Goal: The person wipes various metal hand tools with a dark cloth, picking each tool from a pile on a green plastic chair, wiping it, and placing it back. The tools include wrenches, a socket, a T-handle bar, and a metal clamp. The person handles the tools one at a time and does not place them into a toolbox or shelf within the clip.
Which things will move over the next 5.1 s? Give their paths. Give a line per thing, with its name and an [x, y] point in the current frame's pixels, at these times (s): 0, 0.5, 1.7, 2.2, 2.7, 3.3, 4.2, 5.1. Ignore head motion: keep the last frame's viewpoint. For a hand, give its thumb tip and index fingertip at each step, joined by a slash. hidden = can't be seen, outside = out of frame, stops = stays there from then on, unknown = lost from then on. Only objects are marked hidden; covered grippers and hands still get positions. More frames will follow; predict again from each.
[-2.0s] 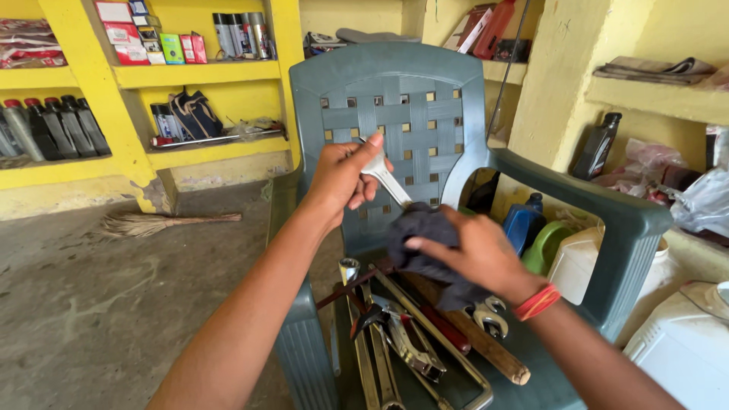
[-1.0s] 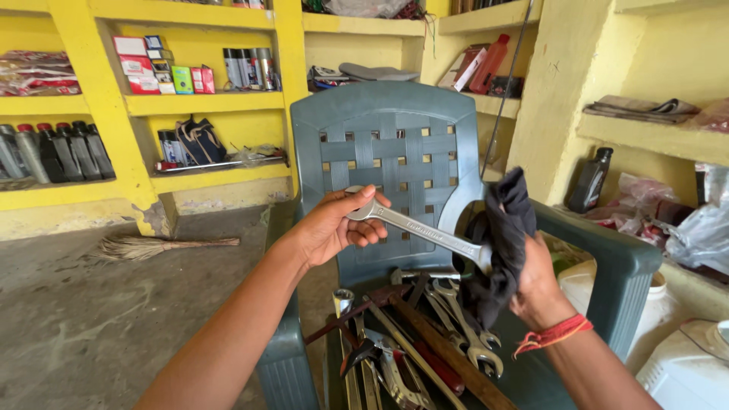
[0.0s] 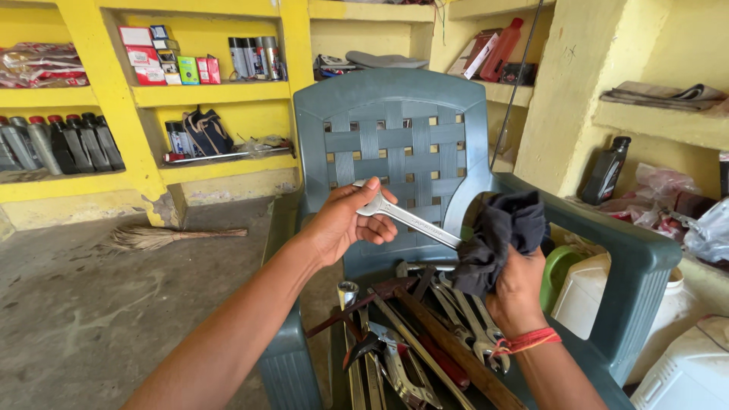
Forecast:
dark cloth: [499, 237] [516, 298] [536, 316] [545, 299] [513, 277] [481, 291] [488, 297] [555, 206]
medium silver open-end wrench: [419, 224] [425, 293] [428, 355] stops
large silver open-end wrench: [474, 322] [474, 322] [474, 322] [474, 322] [474, 322] [474, 322] [508, 339] [474, 295]
left hand: [371, 180]/[389, 203] [399, 213]/[403, 248] [406, 329]/[386, 299] [475, 302]/[458, 310] [500, 278]/[499, 278] [453, 296]/[445, 305] [448, 292]/[447, 302] [494, 286]/[486, 295]
right hand: [496, 225]/[502, 215] [509, 290]/[499, 285] [531, 290]/[523, 290] [561, 289]/[548, 268] [501, 315]/[499, 261] [495, 308]/[489, 283] [481, 308]/[494, 289] [553, 235]/[577, 178]

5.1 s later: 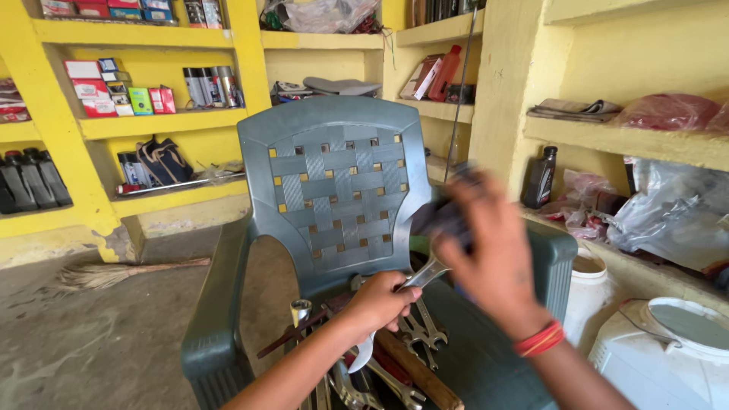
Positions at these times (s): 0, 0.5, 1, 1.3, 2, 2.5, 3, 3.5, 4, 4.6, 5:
dark cloth: [444, 216] [449, 178] [408, 210] [388, 229] [419, 218] [396, 216] [459, 189] [394, 192] [350, 208] [331, 228] [356, 253]
large silver open-end wrench: [395, 301] [353, 236] [314, 230] [298, 237] [308, 231] [326, 265] [324, 236] [356, 247] [335, 242] [328, 249] [327, 238]
left hand: [418, 291]/[413, 300] [387, 239]/[375, 248] [346, 245]/[325, 238] [335, 252]/[317, 239] [328, 243]/[314, 239] [366, 277]/[326, 289] [349, 210]/[341, 253] [340, 201]/[386, 219] [325, 192]/[339, 222] [295, 190]/[308, 205] [276, 188]/[295, 200]
right hand: [445, 241]/[457, 192] [449, 198]/[451, 169] [389, 227]/[394, 205] [357, 243]/[369, 234] [432, 179]/[407, 194] [384, 205]/[396, 207] [488, 167]/[468, 163] [355, 207]/[367, 189] [341, 226]/[355, 189] [335, 253]/[338, 196] [366, 276]/[356, 212]

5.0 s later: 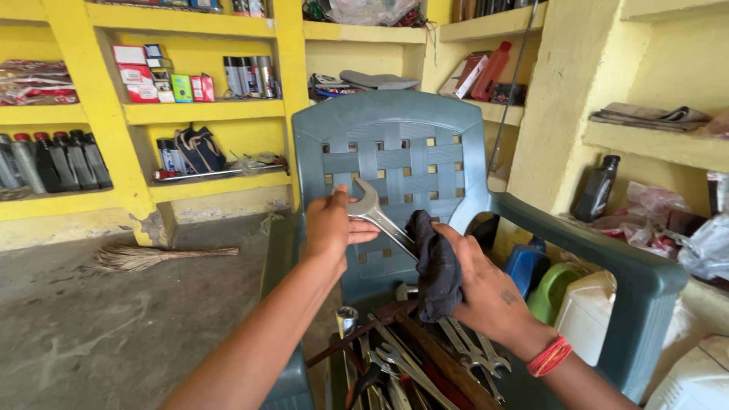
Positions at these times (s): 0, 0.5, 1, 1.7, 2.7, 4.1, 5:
dark cloth: [435, 268] [450, 269] [518, 233] [463, 254] [511, 263] [511, 291] [424, 347]
large silver open-end wrench: [419, 253] [420, 256] [411, 250] [409, 233] [415, 233] [406, 239] [419, 363]
left hand: [344, 188]/[360, 202] [395, 200]/[398, 229] [380, 204]/[387, 220] [381, 194]/[402, 209] [376, 190]/[398, 201] [380, 197]/[389, 210] [390, 311]/[390, 323]
right hand: [444, 294]/[438, 221] [442, 291]/[447, 263] [486, 250]/[484, 225] [465, 271]/[478, 225] [516, 295]/[505, 228] [496, 288]/[490, 291] [426, 384]/[428, 336]

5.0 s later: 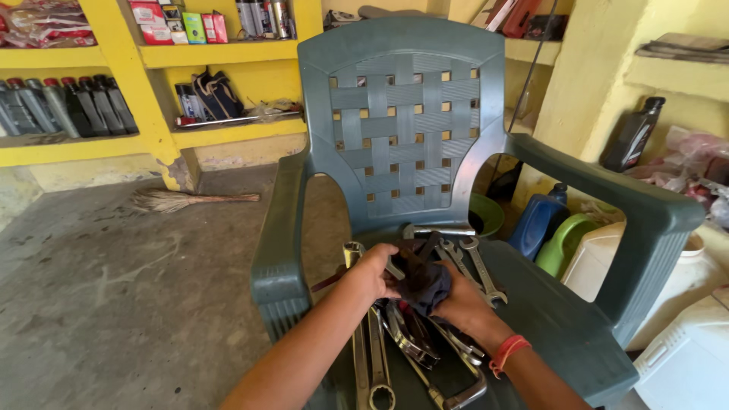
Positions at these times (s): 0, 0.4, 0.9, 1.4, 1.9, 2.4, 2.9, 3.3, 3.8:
dark cloth: [421, 279] [421, 294] [435, 295] [513, 261] [513, 260] [510, 267] [538, 260] [533, 220] [523, 183]
small steel open-end wrench: hidden hidden hidden [459, 279] [459, 279] [462, 274] [483, 240] [508, 251] [523, 246]
left hand: [393, 248]/[394, 261] [404, 243]/[397, 255] [407, 248]/[406, 256] [444, 252]/[431, 266] [455, 263]/[443, 270] [443, 277]/[445, 278] [472, 255]/[470, 252] [498, 243]/[493, 242] [517, 221]/[511, 229]
right hand: [421, 310]/[427, 269] [420, 312]/[421, 276] [431, 317]/[430, 283] [500, 262]/[504, 251] [500, 260]/[521, 244] [501, 262]/[503, 254] [529, 250]/[520, 248] [530, 213]/[531, 204] [520, 161]/[511, 179]

